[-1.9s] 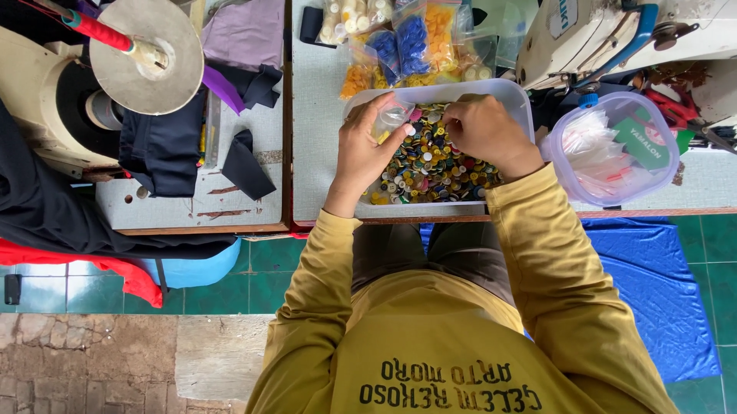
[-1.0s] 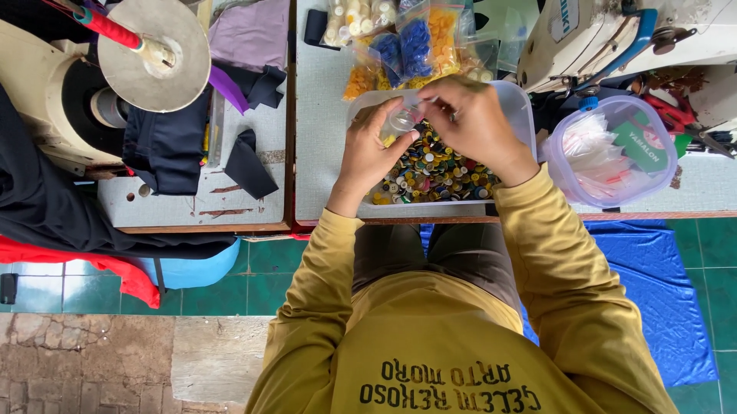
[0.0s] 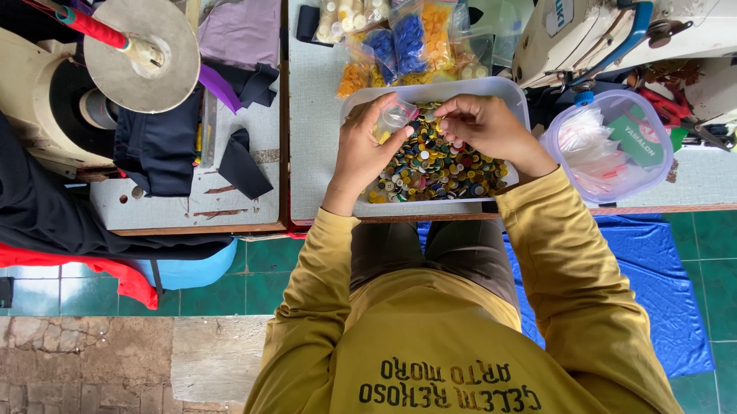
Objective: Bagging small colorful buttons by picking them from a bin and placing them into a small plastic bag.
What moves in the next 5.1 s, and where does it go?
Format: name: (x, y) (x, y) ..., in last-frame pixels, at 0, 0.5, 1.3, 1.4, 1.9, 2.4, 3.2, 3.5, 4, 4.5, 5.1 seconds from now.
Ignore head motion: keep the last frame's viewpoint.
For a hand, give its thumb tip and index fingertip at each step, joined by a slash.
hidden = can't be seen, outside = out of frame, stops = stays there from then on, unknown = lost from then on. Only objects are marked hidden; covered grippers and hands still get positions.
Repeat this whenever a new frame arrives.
right hand: (441, 127)/(436, 119) (420, 110)/(412, 104) (450, 134)/(445, 133) (447, 132)/(443, 132) (450, 123)/(445, 117) (452, 127)/(439, 134) (434, 138)/(437, 132) (434, 134)/(437, 131) (436, 137)/(436, 136) (436, 137)/(439, 137) (418, 112)/(402, 110)

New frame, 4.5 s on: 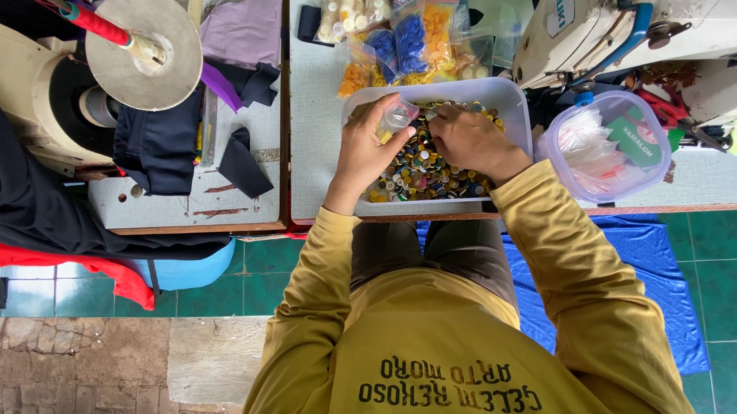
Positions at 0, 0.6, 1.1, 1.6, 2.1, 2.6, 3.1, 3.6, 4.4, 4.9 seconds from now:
right hand: (436, 137)/(438, 136) (418, 111)/(403, 109) (420, 111)/(408, 105) (448, 168)/(438, 131) (446, 111)/(436, 114) (442, 128)/(439, 130) (438, 136)/(428, 137) (442, 116)/(433, 117) (427, 163)/(416, 167) (432, 160)/(426, 156)

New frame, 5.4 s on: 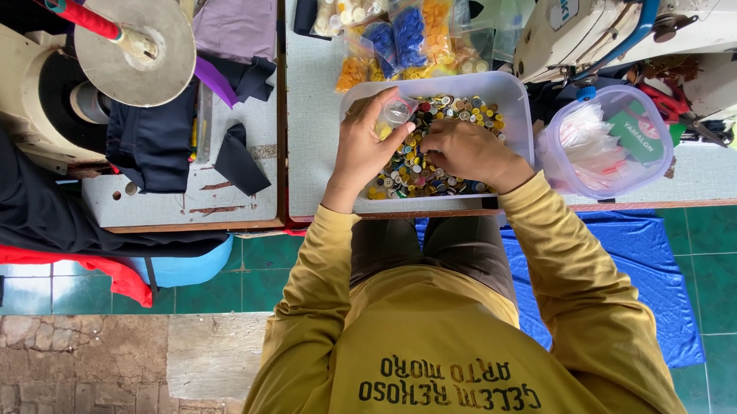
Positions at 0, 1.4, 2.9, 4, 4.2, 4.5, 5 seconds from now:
right hand: (428, 156)/(425, 154) (423, 90)/(415, 90) (420, 89)/(417, 87) (411, 126)/(406, 117) (421, 122)/(410, 109) (412, 117)/(412, 113) (415, 114)/(416, 113)

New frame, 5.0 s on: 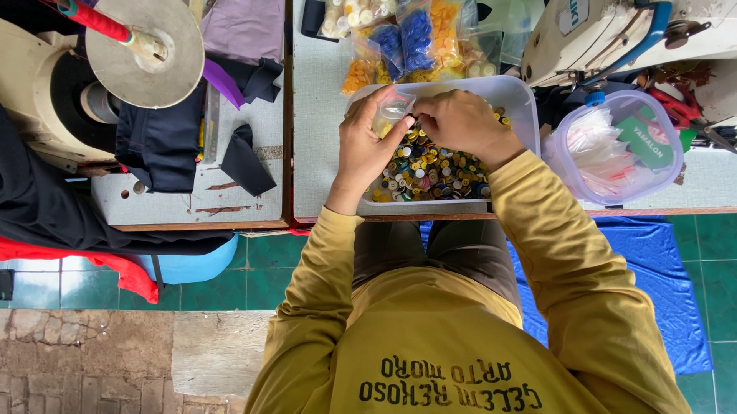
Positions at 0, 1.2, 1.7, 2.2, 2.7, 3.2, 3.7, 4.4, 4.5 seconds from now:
right hand: (422, 117)/(423, 115) (416, 130)/(415, 126) (416, 126)/(415, 130) (421, 114)/(413, 116) (409, 102)/(400, 95) (408, 128)/(410, 125) (407, 133)/(410, 130) (425, 123)/(429, 122) (435, 123)/(432, 123)

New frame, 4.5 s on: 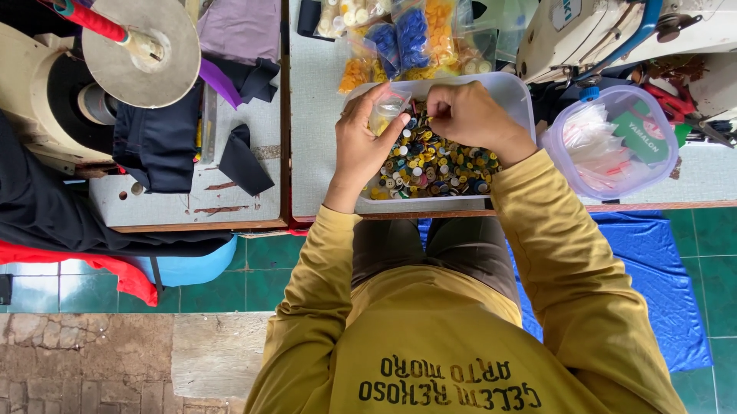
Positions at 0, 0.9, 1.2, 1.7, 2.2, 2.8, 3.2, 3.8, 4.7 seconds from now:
small clear plastic zip bag: (388, 108) (392, 112) (394, 116) (392, 112) (394, 111) (389, 130) stops
left hand: (409, 116)/(388, 82) (412, 119)/(393, 85) (412, 125)/(396, 92) (412, 120)/(394, 85) (413, 121)/(394, 86) (406, 139)/(389, 108) stops
right hand: (432, 120)/(429, 120) (435, 110)/(431, 111) (411, 107)/(401, 102) (430, 132)/(425, 132) (440, 123)/(441, 128) (430, 150)/(429, 150) (435, 135)/(429, 136) (426, 120)/(418, 123) (426, 142)/(412, 140)

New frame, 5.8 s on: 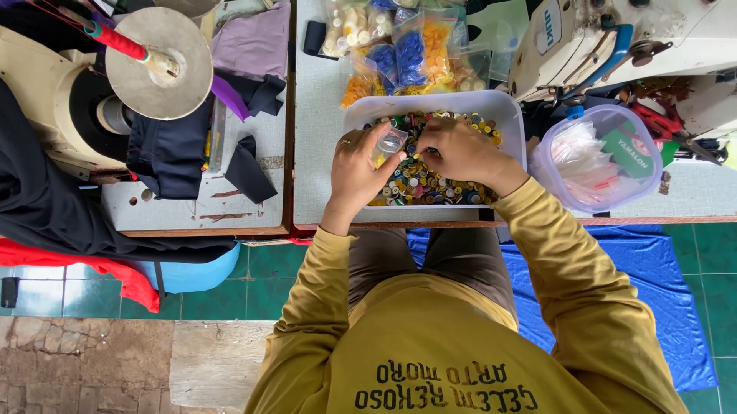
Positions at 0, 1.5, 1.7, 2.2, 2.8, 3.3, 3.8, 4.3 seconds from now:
right hand: (424, 154)/(419, 155) (429, 118)/(416, 119) (450, 124)/(441, 130) (428, 129)/(426, 132) (445, 129)/(443, 129) (444, 124)/(442, 126) (401, 133)/(385, 138) (449, 124)/(439, 122)

